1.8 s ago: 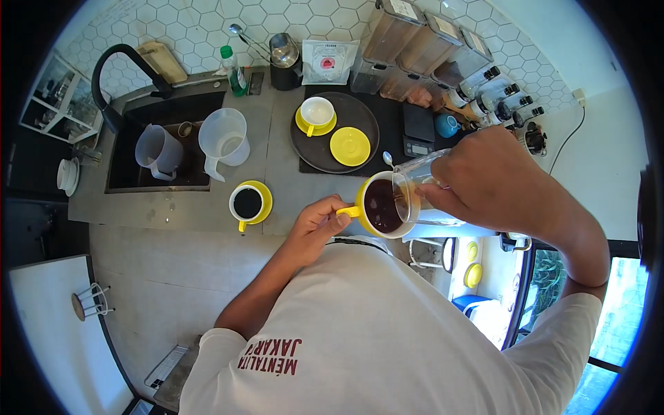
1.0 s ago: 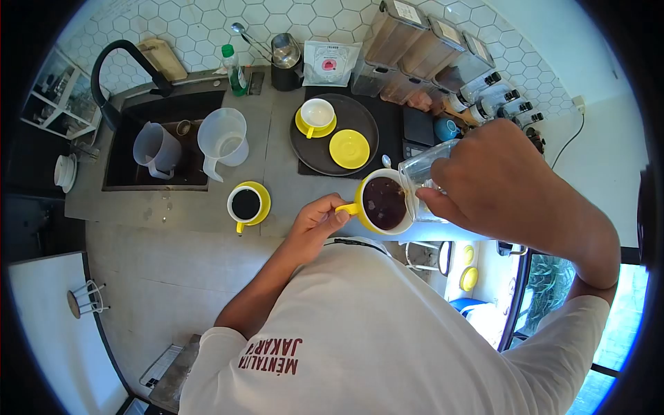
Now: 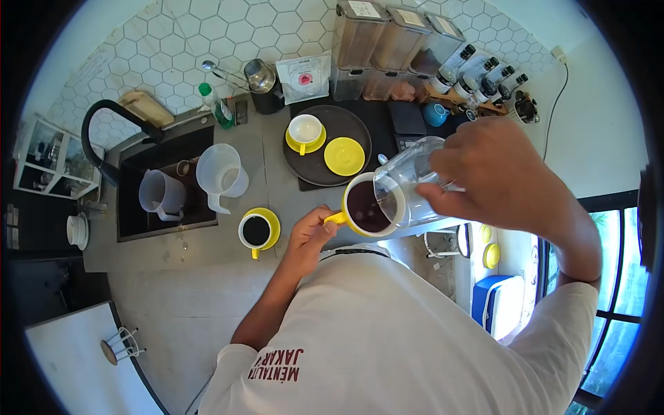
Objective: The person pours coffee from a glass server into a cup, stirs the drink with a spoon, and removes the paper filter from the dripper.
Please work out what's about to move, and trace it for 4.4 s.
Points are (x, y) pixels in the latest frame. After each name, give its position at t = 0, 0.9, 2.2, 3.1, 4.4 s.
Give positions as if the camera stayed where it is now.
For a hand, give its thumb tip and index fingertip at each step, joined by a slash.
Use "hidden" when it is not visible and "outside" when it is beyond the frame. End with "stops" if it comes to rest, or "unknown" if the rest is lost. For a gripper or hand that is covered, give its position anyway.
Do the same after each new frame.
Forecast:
glass coffee server: (413, 185) (418, 104) (411, 113) stops
yellow cup with white interior: (371, 205) (325, 199) (351, 163) (347, 155) (345, 154)
left hand: (332, 224)/(341, 224) (296, 237)/(303, 228) (333, 188)/(339, 187) (337, 170)/(339, 171) (329, 193)/(323, 182)
right hand: (432, 185)/(465, 180) (429, 114)/(421, 123) (389, 121)/(379, 125) (357, 139)/(355, 140) (400, 179)/(401, 177)

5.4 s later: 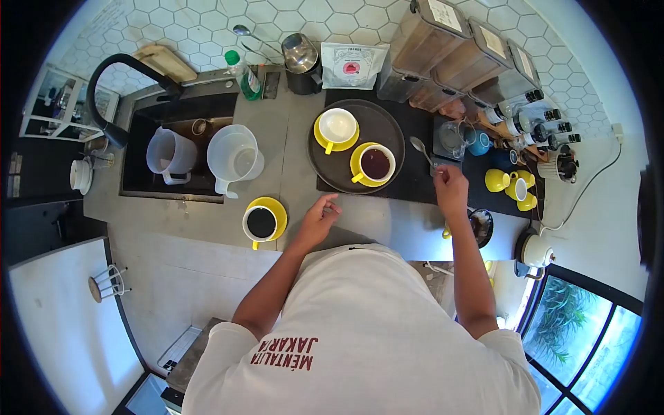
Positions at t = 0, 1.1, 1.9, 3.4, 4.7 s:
metal spoon: (425, 155) (374, 163) (373, 163) (393, 187) (415, 176)
left hand: (337, 213)/(337, 197) (331, 211)/(331, 195) (329, 210)/(329, 195) (336, 218)/(336, 203) (349, 170)/(348, 158)
right hand: (437, 175)/(438, 173) (383, 168)/(384, 166) (381, 168)/(380, 166) (408, 210)/(411, 208) (416, 183)/(417, 178)

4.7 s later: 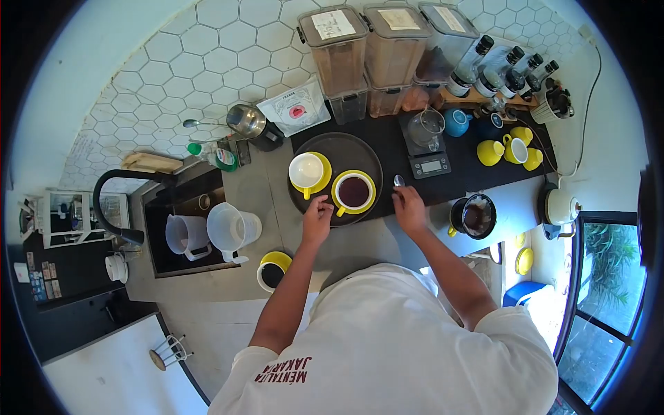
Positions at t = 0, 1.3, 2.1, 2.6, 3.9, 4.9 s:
yellow cup with white interior: (354, 192) (350, 199) (329, 264) (322, 265) stops
yellow saucer: (353, 193) (351, 200) (331, 261) (324, 262) stops
black coffee dripper: (475, 216) (475, 216) (475, 216) (475, 216) (475, 216) (487, 206)
used paper coffee filter: (478, 216) (478, 216) (478, 216) (478, 216) (478, 216) (490, 206)
left hand: (330, 207)/(326, 195) (334, 213)/(331, 203) (318, 278)/(314, 269) (312, 277)/(309, 270) (375, 282)/(373, 281) (476, 228)/(470, 199)
right hand: (397, 196)/(398, 190) (369, 186)/(367, 182) (343, 246)/(342, 243) (334, 247)/(333, 242) (506, 216)/(506, 207) (510, 211)/(508, 218)

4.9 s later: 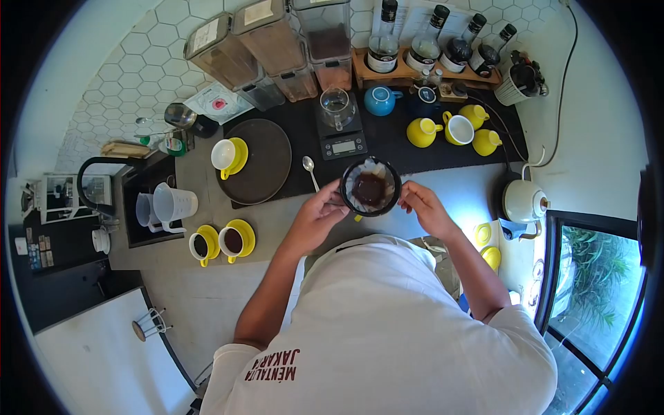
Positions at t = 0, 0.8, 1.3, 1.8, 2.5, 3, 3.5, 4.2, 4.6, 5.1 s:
black coffee dripper: (370, 187) (330, 81) (330, 79) (328, 83) stops
used paper coffee filter: (369, 187) (330, 81) (331, 81) (330, 86) (331, 86) (331, 86) (329, 88) (331, 89) stops
left hand: (345, 210)/(343, 178) (307, 100)/(309, 79) (307, 99)/(310, 79) (307, 105)/(306, 84) (306, 128)/(307, 114) (347, 222)/(348, 215) (320, 221)/(320, 212) (318, 124)/(318, 115) (318, 87)/(316, 79) (319, 88)/(319, 87)
right hand: (406, 194)/(404, 203) (362, 82)/(361, 91) (360, 81)/(360, 89) (358, 85)/(359, 94) (385, 108)/(384, 107) (378, 147)/(380, 138) (334, 71)/(324, 63) (331, 76)/(329, 72) (336, 83)/(336, 78) (354, 70)/(346, 62)

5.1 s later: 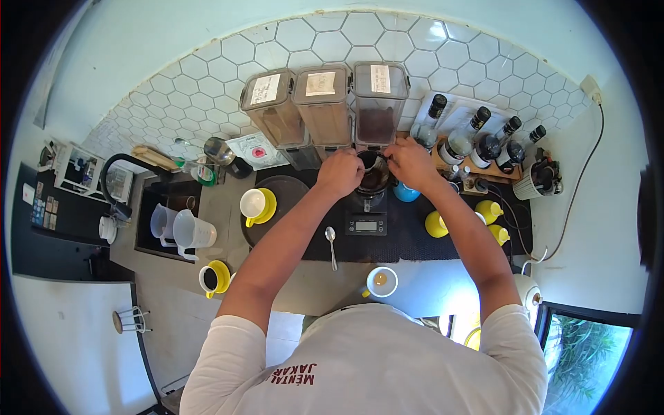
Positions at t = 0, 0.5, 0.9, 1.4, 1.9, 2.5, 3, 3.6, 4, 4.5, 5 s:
left hand: (359, 173)/(359, 172) (359, 175)/(359, 173) (357, 173)/(358, 171) (360, 171)/(361, 169) (359, 171)/(361, 169) (361, 167)/(361, 163) (360, 162)/(362, 162) (365, 158)/(367, 157) (367, 156)/(369, 156) (367, 155)/(369, 153) (368, 152)/(371, 150)
right hand: (394, 163)/(389, 154) (387, 166)/(380, 159) (382, 165)/(381, 161) (376, 167)/(376, 164) (374, 163)/(374, 159) (377, 160)/(377, 156) (375, 156)/(377, 153) (375, 149)/(376, 150) (374, 147)/(376, 149) stops

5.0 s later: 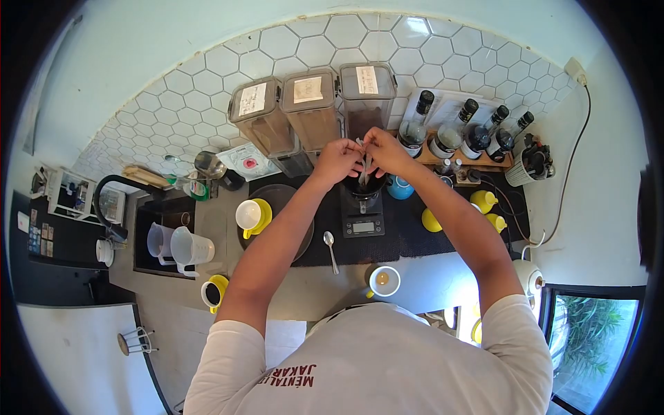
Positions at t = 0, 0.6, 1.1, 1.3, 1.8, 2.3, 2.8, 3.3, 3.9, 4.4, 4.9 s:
left hand: (360, 154)/(362, 152) (365, 166)/(365, 153) (361, 164)/(364, 154) (358, 162)/(364, 152) (358, 160)/(365, 153) (360, 170)/(364, 157) (348, 170)/(350, 162) (358, 162)/(357, 152) (357, 160)/(354, 150) (355, 165)/(349, 154) (306, 242)/(304, 229)
right hand: (365, 145)/(366, 146) (367, 145)/(368, 143) (370, 148)/(369, 147) (371, 145)/(372, 147) (372, 159)/(367, 146) (370, 159)/(372, 156) (371, 158)/(375, 155) (370, 163)/(373, 161) (363, 177)/(367, 166) (363, 170)/(366, 164) (364, 164)/(366, 160)

